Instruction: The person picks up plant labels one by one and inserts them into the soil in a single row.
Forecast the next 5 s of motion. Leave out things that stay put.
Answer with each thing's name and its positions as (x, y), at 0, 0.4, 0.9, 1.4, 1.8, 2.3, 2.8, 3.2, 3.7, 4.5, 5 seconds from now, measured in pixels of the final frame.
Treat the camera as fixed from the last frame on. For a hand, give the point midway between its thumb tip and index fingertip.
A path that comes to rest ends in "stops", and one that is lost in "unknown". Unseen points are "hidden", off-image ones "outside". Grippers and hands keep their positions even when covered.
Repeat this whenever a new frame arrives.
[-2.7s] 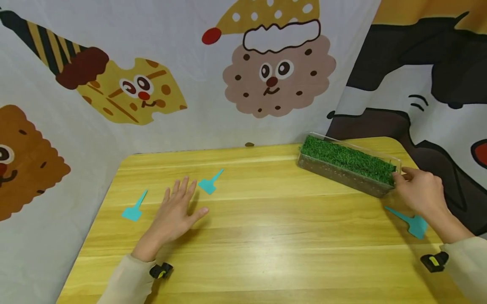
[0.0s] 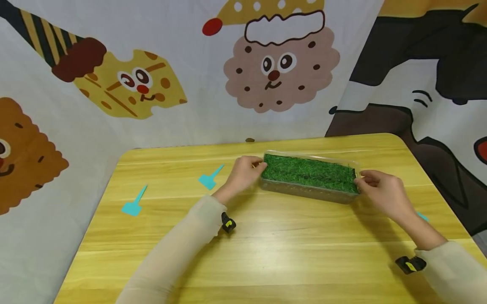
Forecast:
clear tray of green artificial grass: (310, 177) (305, 179) (300, 183) (294, 188) (290, 193) (285, 199) (281, 205) (279, 210) (278, 217) (278, 222) (278, 222)
left hand: (268, 163) (263, 166) (251, 177) (249, 187) (246, 190) (239, 195) (234, 204) (232, 212) (229, 222) (229, 227) (228, 228)
right hand: (362, 176) (357, 178) (352, 181) (346, 187) (342, 192) (336, 198) (333, 203) (332, 208) (331, 215) (333, 218) (364, 202)

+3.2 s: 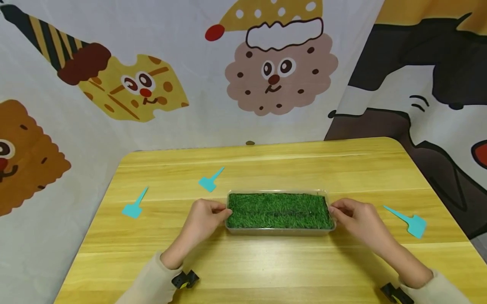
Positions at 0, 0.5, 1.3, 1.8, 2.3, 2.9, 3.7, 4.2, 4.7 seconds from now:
clear tray of green artificial grass: (279, 212) (278, 219) (278, 223) stops
teal T-shaped plant label: (412, 224) (412, 224) (412, 224) (412, 224) (412, 224) (408, 224) (404, 218) (403, 214) (409, 208)
left hand: (232, 214) (229, 223) (229, 228) stops
right hand: (331, 210) (331, 217) (332, 220) (363, 204) (404, 202) (419, 223) unknown

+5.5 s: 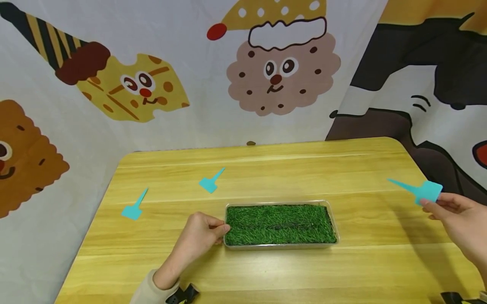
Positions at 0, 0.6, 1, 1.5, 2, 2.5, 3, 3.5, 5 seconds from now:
teal T-shaped plant label: (423, 192) (408, 183) (404, 178) (390, 180) (367, 189) (345, 200) (334, 208) (327, 213) (319, 214)
right hand: (428, 201) (425, 187) (419, 182) (408, 185) (386, 193) (364, 203) (351, 210) (343, 216) (333, 212)

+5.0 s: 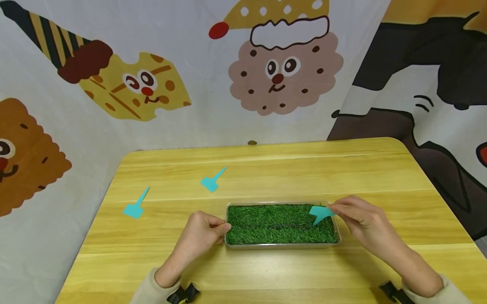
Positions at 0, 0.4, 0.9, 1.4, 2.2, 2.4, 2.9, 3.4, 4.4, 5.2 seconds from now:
left hand: (231, 229) (231, 229) (231, 230) (231, 229) (232, 229) (232, 229) (227, 223) (216, 186) (211, 184) (202, 183)

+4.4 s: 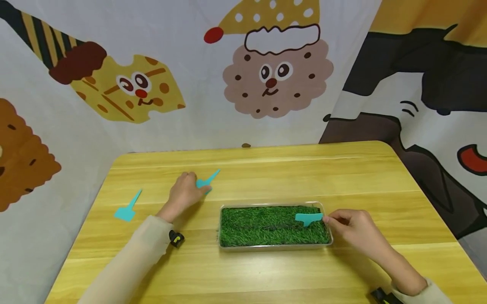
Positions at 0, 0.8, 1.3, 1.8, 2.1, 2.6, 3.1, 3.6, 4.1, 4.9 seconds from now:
teal T-shaped plant label: (204, 183) (203, 182) (202, 183) (202, 181) (202, 181) (199, 178) (195, 170) (194, 167) (200, 171) (227, 186)
left hand: (205, 186) (195, 185) (197, 178) (203, 184) (201, 186) (199, 179) (196, 172) (194, 170) (199, 175) (222, 191)

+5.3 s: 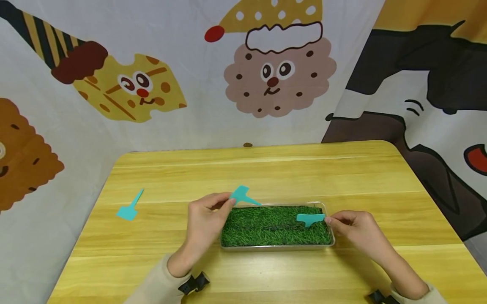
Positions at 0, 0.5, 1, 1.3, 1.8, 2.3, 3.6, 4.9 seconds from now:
teal T-shaped plant label: (243, 195) (251, 200) (260, 210) (264, 215) (267, 217) (272, 219) stops
left hand: (236, 199) (245, 205) (255, 213) (258, 216) (261, 216) (268, 218) (272, 218) (210, 195)

